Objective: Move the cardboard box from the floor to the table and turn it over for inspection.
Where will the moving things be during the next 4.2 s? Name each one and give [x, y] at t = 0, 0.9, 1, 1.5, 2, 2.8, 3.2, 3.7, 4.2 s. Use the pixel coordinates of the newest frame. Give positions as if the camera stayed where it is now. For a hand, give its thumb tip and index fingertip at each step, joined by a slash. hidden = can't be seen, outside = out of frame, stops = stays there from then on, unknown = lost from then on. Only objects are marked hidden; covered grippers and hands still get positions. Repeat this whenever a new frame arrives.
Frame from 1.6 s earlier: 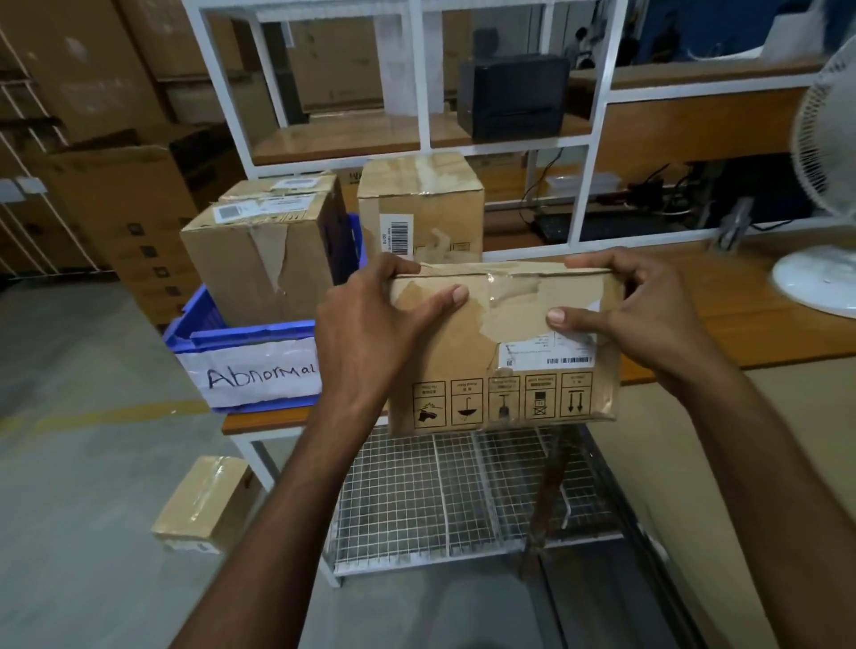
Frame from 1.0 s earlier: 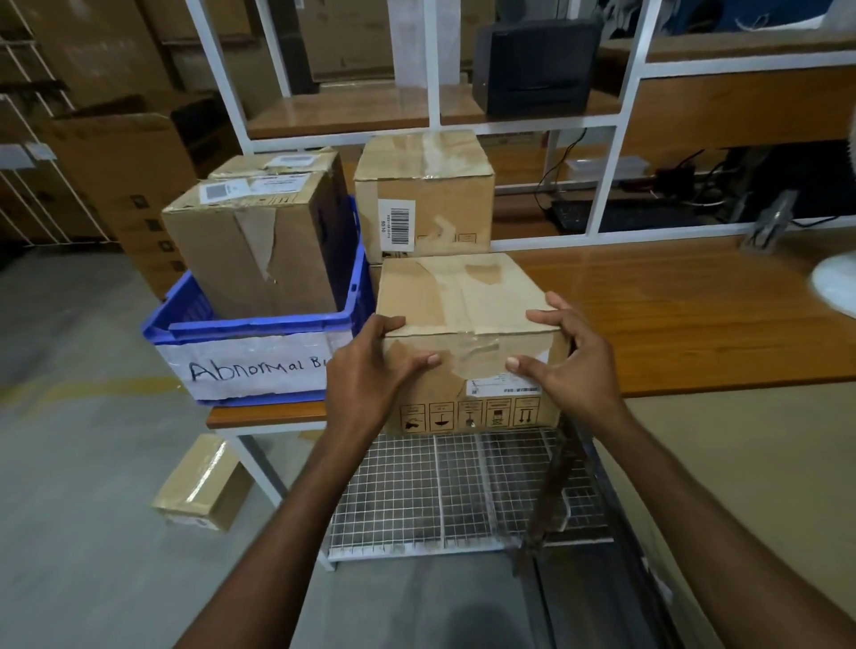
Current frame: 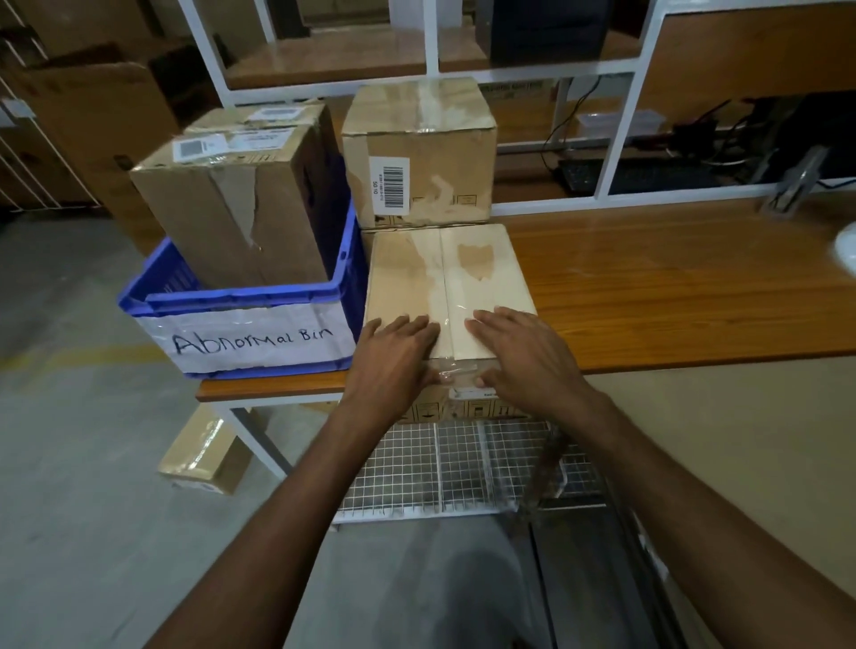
cardboard box with torn label and peeled patches: [449, 318] [448, 289] [443, 284] [442, 269] [440, 270] [449, 296] [452, 318] [448, 327] [448, 328]
left hand: [446, 369]/[437, 321] [389, 266]/[344, 233] [391, 240]/[359, 210] [430, 242]/[408, 209] [433, 264]/[411, 203] [383, 239]/[357, 202] [432, 296]/[395, 241] [442, 326]/[431, 304] [457, 341]/[433, 306]
right hand: [468, 371]/[469, 305] [513, 257]/[563, 196] [507, 238]/[536, 194] [455, 251]/[473, 219] [451, 253]/[468, 209] [495, 255]/[525, 189] [483, 293]/[497, 247] [466, 314]/[464, 297] [452, 325]/[464, 300]

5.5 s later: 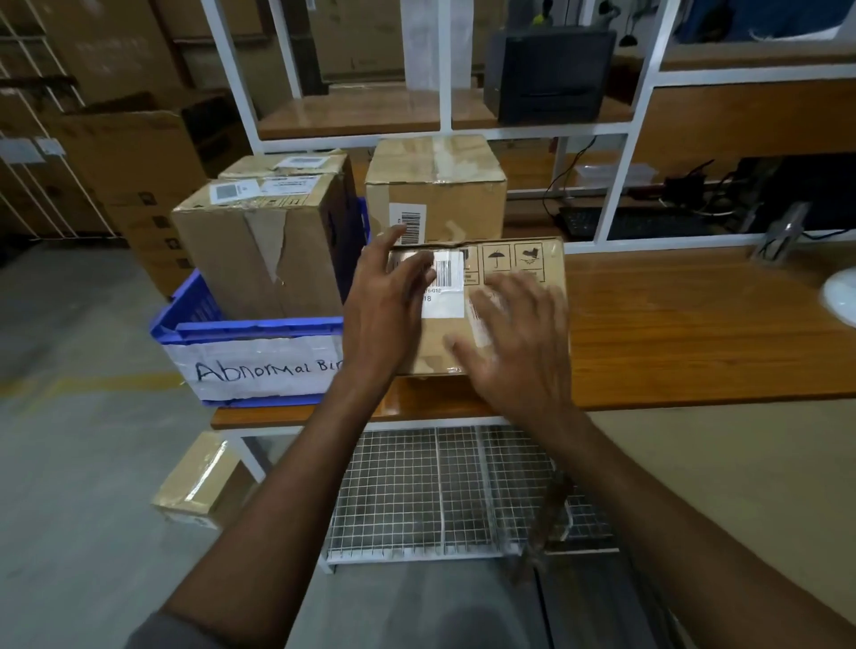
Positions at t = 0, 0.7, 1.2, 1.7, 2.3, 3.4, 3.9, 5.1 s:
cardboard box with torn label and peeled patches: [475, 310] [466, 312] [479, 354] [451, 344] [474, 349] [477, 327] [477, 335] [475, 344]
left hand: [429, 272]/[427, 255] [451, 364]/[429, 283] [393, 345]/[417, 355] [452, 336]/[422, 326] [499, 383]/[461, 314] [436, 285]/[408, 248] [448, 264]/[434, 236] [447, 337]/[390, 280]
right hand: [452, 335]/[477, 287] [450, 365]/[482, 288] [444, 395]/[437, 283] [480, 398]/[520, 319] [476, 388]/[488, 311] [511, 292]/[555, 228] [492, 271]/[497, 245] [514, 333]/[566, 271]

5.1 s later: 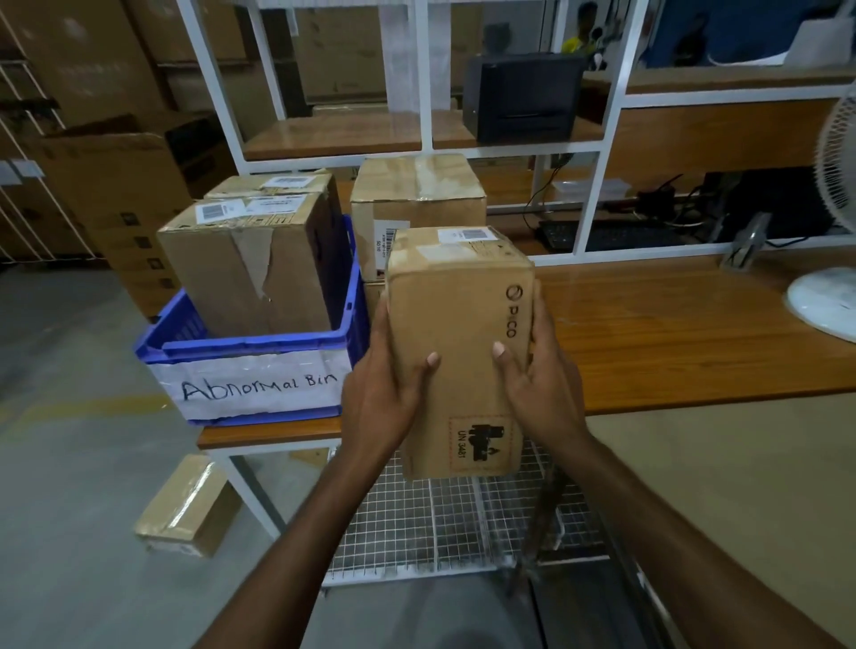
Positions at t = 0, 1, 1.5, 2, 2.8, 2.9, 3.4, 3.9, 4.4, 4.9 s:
cardboard box with torn label and peeled patches: [460, 352] [457, 364] [454, 363] [454, 375] [487, 299] [505, 309] [484, 373] [477, 394] [477, 397] [477, 401]
left hand: [433, 346]/[377, 292] [444, 330]/[439, 305] [448, 353]/[412, 315] [434, 343]/[398, 299] [486, 291]/[448, 227] [505, 309]/[477, 239] [519, 415]/[516, 332] [525, 442]/[473, 361] [518, 452]/[465, 379] [430, 416]/[410, 392]
right hand: [497, 341]/[544, 281] [460, 323]/[459, 295] [462, 401]/[478, 323] [485, 332]/[528, 266] [529, 293]/[553, 245] [543, 318]/[587, 269] [534, 423]/[599, 384] [516, 443]/[540, 370] [516, 452]/[502, 375] [480, 494]/[458, 408]

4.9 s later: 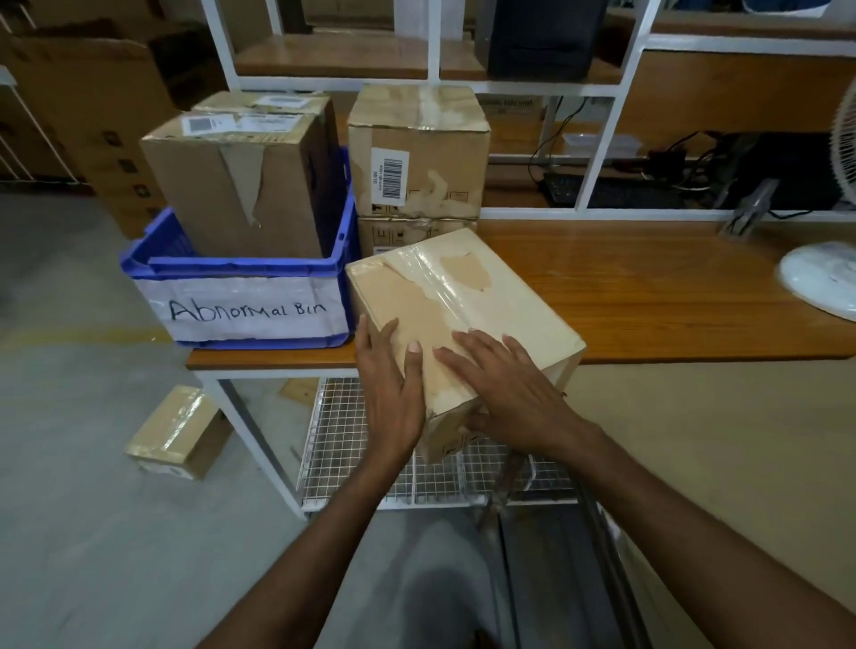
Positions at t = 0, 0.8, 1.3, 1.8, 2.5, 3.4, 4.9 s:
cardboard box with torn label and peeled patches: [461, 335] [467, 325] [448, 290] [461, 307] [453, 252] [480, 65] [545, 39]
left hand: [415, 344]/[397, 323] [407, 337]/[434, 358] [409, 291]/[397, 290] [430, 325]/[417, 303] [412, 302]/[388, 316] [431, 175]/[389, 86] [512, 71]/[479, 13]
right hand: [457, 421]/[442, 341] [443, 397]/[437, 306] [474, 348]/[486, 249] [443, 310]/[504, 266] [554, 244]/[549, 236] [549, 152]/[606, 84] [589, 93]/[660, 5]

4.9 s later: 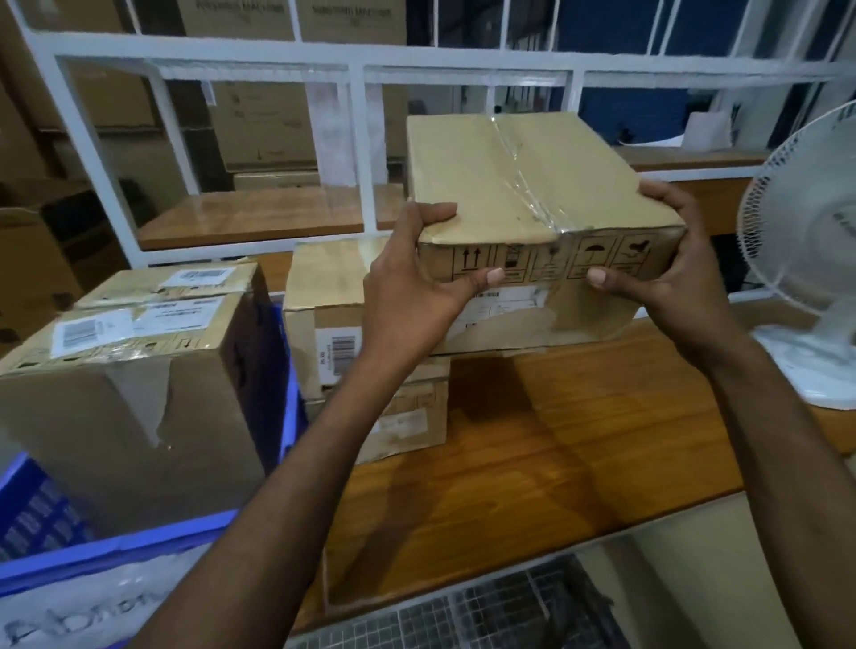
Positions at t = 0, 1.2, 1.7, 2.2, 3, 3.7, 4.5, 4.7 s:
cardboard box with torn label and peeled patches: [535, 234] [508, 354] [484, 365] [476, 363] [485, 357] [500, 363] [500, 363] hidden
left hand: [500, 266]/[448, 208] [532, 364]/[484, 331] [483, 387]/[481, 362] [467, 387]/[467, 365] [450, 425]/[451, 393] [362, 512]/[357, 505] outside outside
right hand: [589, 278]/[639, 186] [582, 367]/[591, 314] [548, 386]/[557, 336] [536, 388]/[542, 335] [512, 390]/[520, 351] [404, 509]/[406, 474] outside outside

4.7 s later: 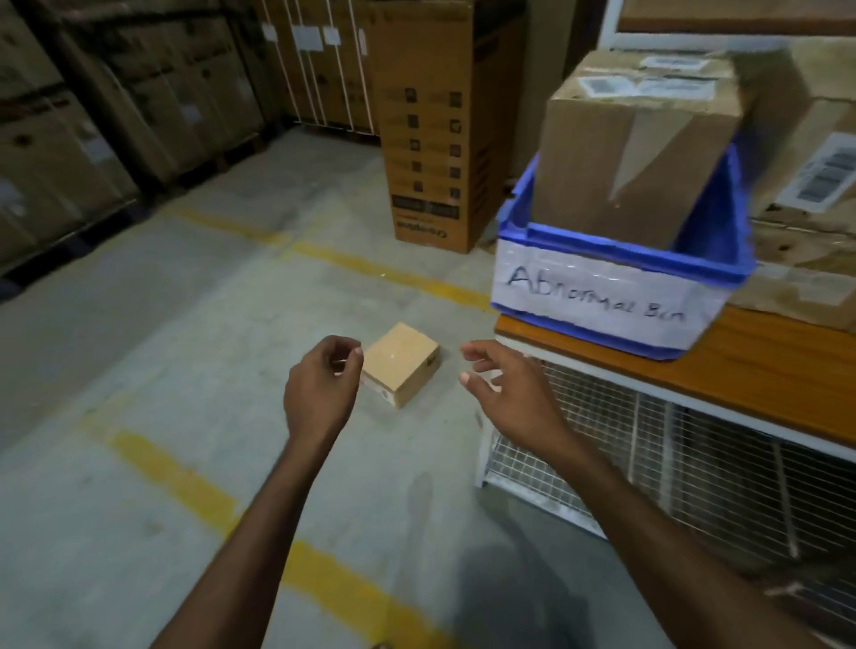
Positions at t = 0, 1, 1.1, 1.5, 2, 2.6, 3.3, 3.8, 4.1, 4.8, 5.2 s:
taped cardboard box with barcode labels: [400, 364] [400, 364] [400, 364] [400, 364] [395, 361] [375, 328] [282, 210] [251, 252] [294, 314] [766, 504] outside
left hand: [355, 348]/[358, 350] [316, 303]/[313, 289] [322, 316]/[319, 304] [347, 345]/[345, 340] [373, 365]/[361, 353] [360, 337]/[352, 325] [255, 217]/[234, 191] [211, 256]/[173, 220] [234, 319]/[192, 262] outside/[807, 449] outside
right hand: [461, 373]/[461, 348] [365, 303]/[370, 292] [368, 314]/[375, 305] [375, 356]/[387, 349] [381, 378]/[401, 368] [370, 344]/[383, 329] [277, 225]/[294, 188] [252, 268]/[270, 214] [281, 326]/[314, 255] outside outside

